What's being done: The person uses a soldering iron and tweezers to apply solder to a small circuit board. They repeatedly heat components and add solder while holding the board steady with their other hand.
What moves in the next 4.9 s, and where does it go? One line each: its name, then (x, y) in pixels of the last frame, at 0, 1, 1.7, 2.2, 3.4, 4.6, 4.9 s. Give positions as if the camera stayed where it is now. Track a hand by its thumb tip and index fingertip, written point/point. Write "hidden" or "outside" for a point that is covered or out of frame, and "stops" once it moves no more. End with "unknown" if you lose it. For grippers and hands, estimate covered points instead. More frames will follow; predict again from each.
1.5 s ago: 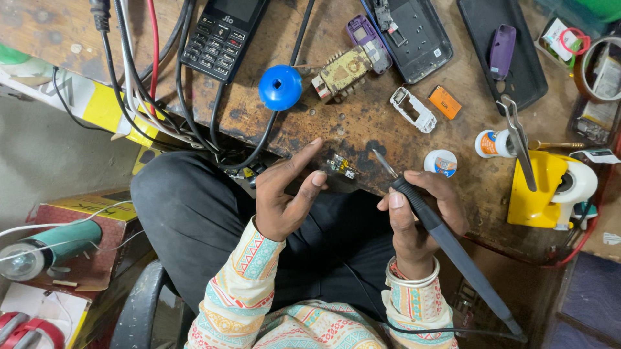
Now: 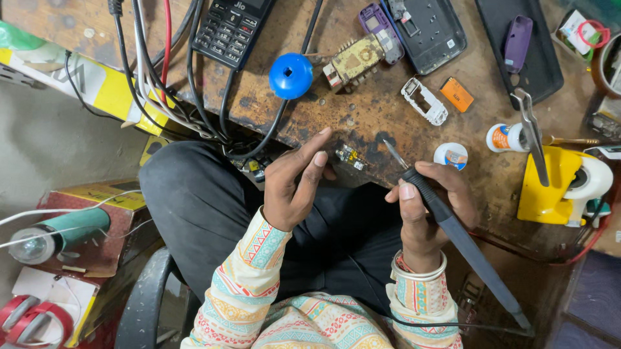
grey soldering iron: (458, 236) (461, 232) (453, 226) (453, 221) (481, 225) (452, 244) (448, 242)
left hand: (323, 156)/(328, 129) (328, 159)/(331, 133) (329, 160)/(330, 134) (337, 166)/(332, 134) (344, 171)/(342, 146) (346, 174)/(348, 147) (346, 174)/(348, 146)
right hand: (412, 187)/(423, 165) (414, 186)/(430, 169) (403, 180)/(430, 168) (412, 182)/(428, 165) (424, 203)/(428, 178) (390, 217)/(405, 184) (384, 211)/(401, 184)

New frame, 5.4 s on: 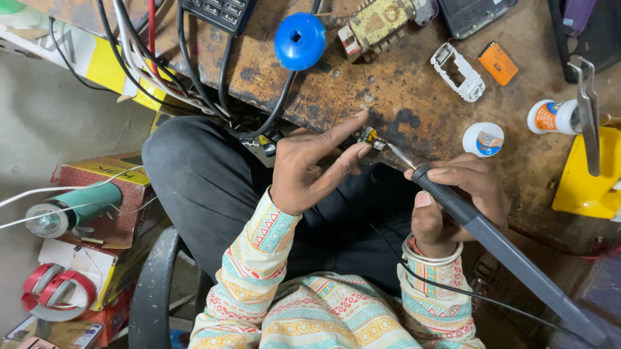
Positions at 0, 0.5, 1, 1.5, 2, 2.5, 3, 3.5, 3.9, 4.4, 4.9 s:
grey soldering iron: (493, 240) (486, 243) (484, 245) (506, 260) (484, 264) (516, 246) (535, 252) (532, 257) (518, 252) stops
small circuit board: (370, 138) (369, 137) (369, 138) (366, 134) (344, 130) (357, 128) (511, 183) (440, 155) (436, 150) stops
left hand: (362, 149)/(364, 112) (363, 150)/(363, 117) (365, 151)/(364, 117) (361, 147)/(357, 112) (341, 144)/(332, 113) (363, 143)/(350, 107) (484, 190)/(509, 162) (430, 167)/(437, 135) (427, 163)/(431, 129) stops
right hand: (420, 205)/(441, 168) (414, 200)/(434, 168) (411, 203)/(434, 169) (429, 205)/(449, 171) (429, 212)/(458, 188) (492, 198)/(519, 175) (527, 206)/(566, 203) (527, 208)/(567, 205) (515, 204)/(550, 200) (515, 205)/(551, 200) (522, 210)/(558, 204)

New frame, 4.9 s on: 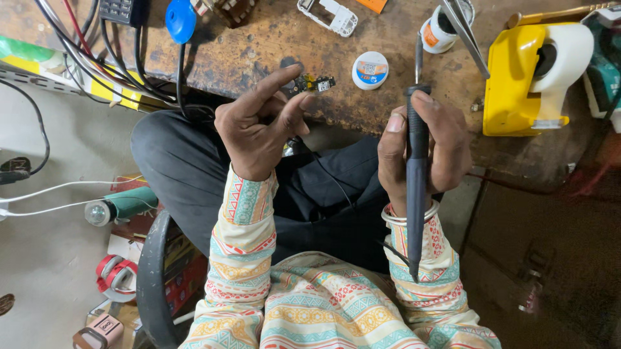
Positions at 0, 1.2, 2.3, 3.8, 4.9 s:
grey soldering iron: (416, 165) hidden (436, 173) (441, 171) hidden
right hand: (404, 119)/(429, 100) outside (409, 124)/(432, 107) (356, 128)/(381, 100) outside

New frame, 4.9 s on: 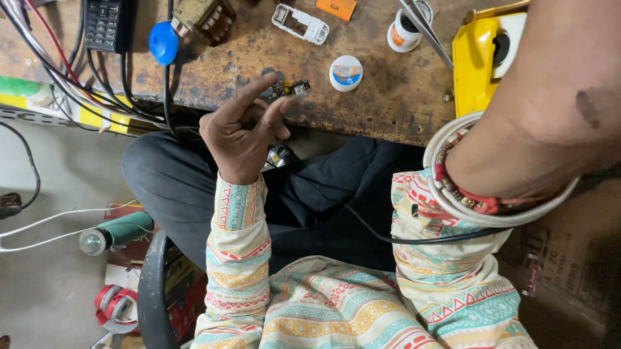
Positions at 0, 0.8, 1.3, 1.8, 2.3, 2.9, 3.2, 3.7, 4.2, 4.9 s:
grey soldering iron: hidden (422, 158) (404, 174) (404, 173) (411, 168) (428, 140) (367, 156) (339, 118) (335, 118) (332, 118)
small circuit board: (288, 88) (288, 91) (288, 94) (288, 94) (289, 103) (270, 101) (271, 108) (263, 108) stops
left hand: (287, 101)/(273, 75) (288, 104)/(271, 74) (288, 106)/(270, 76) (288, 108)/(270, 78) (288, 117)/(270, 85) (273, 118)/(259, 89) (274, 124)/(257, 97) (269, 125)/(250, 99) stops
right hand: (600, 38)/(576, 18) (376, 123)/(386, 91) (330, 138)/(352, 113) (332, 137)/(353, 113) (354, 132)/(373, 111) (388, 104)/(398, 92) (328, 123)/(345, 101) (294, 117)/(319, 99) (287, 116)/(314, 100) (285, 118)/(312, 102)

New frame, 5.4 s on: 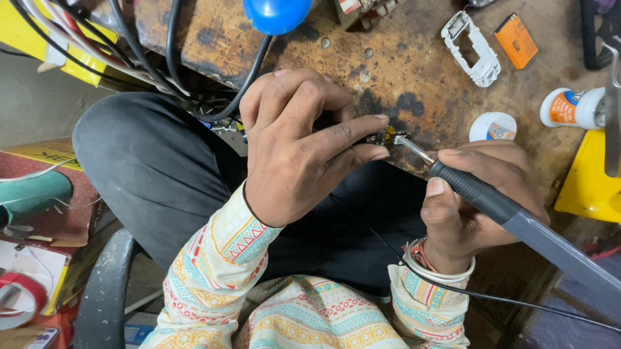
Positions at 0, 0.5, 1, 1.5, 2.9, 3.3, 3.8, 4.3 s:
grey soldering iron: (529, 229) (541, 240) (547, 248) (533, 250) (503, 251) (491, 244) (501, 244) (500, 247)
curved metal tweezers: (612, 109) (612, 109) (612, 109) (612, 109) (456, 176) (446, 172) (456, 175) (464, 182)
right hand: (430, 184)/(452, 156) (437, 195)/(461, 157) (455, 196)/(479, 165) (442, 190)/(465, 163) (471, 189)/(523, 208) (461, 185)/(516, 203) (471, 187)/(523, 206) (469, 193)/(524, 214)

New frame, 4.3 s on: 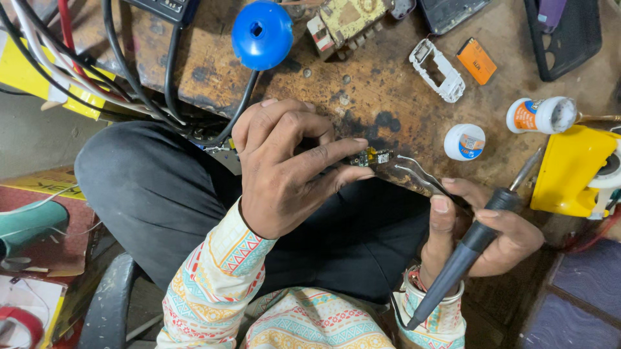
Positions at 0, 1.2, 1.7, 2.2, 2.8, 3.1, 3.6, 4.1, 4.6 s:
grey soldering iron: (473, 244) (475, 248) (477, 248) (478, 249) (476, 253) (477, 252) (476, 251) (490, 250) (481, 243)
right hand: (442, 197)/(491, 214) (436, 196)/(498, 220) (438, 196)/(500, 220) (436, 196)/(501, 220) (433, 197)/(499, 221) (433, 199)/(500, 220) (431, 198)/(497, 219) (449, 192)/(516, 216) (444, 187)/(504, 205)

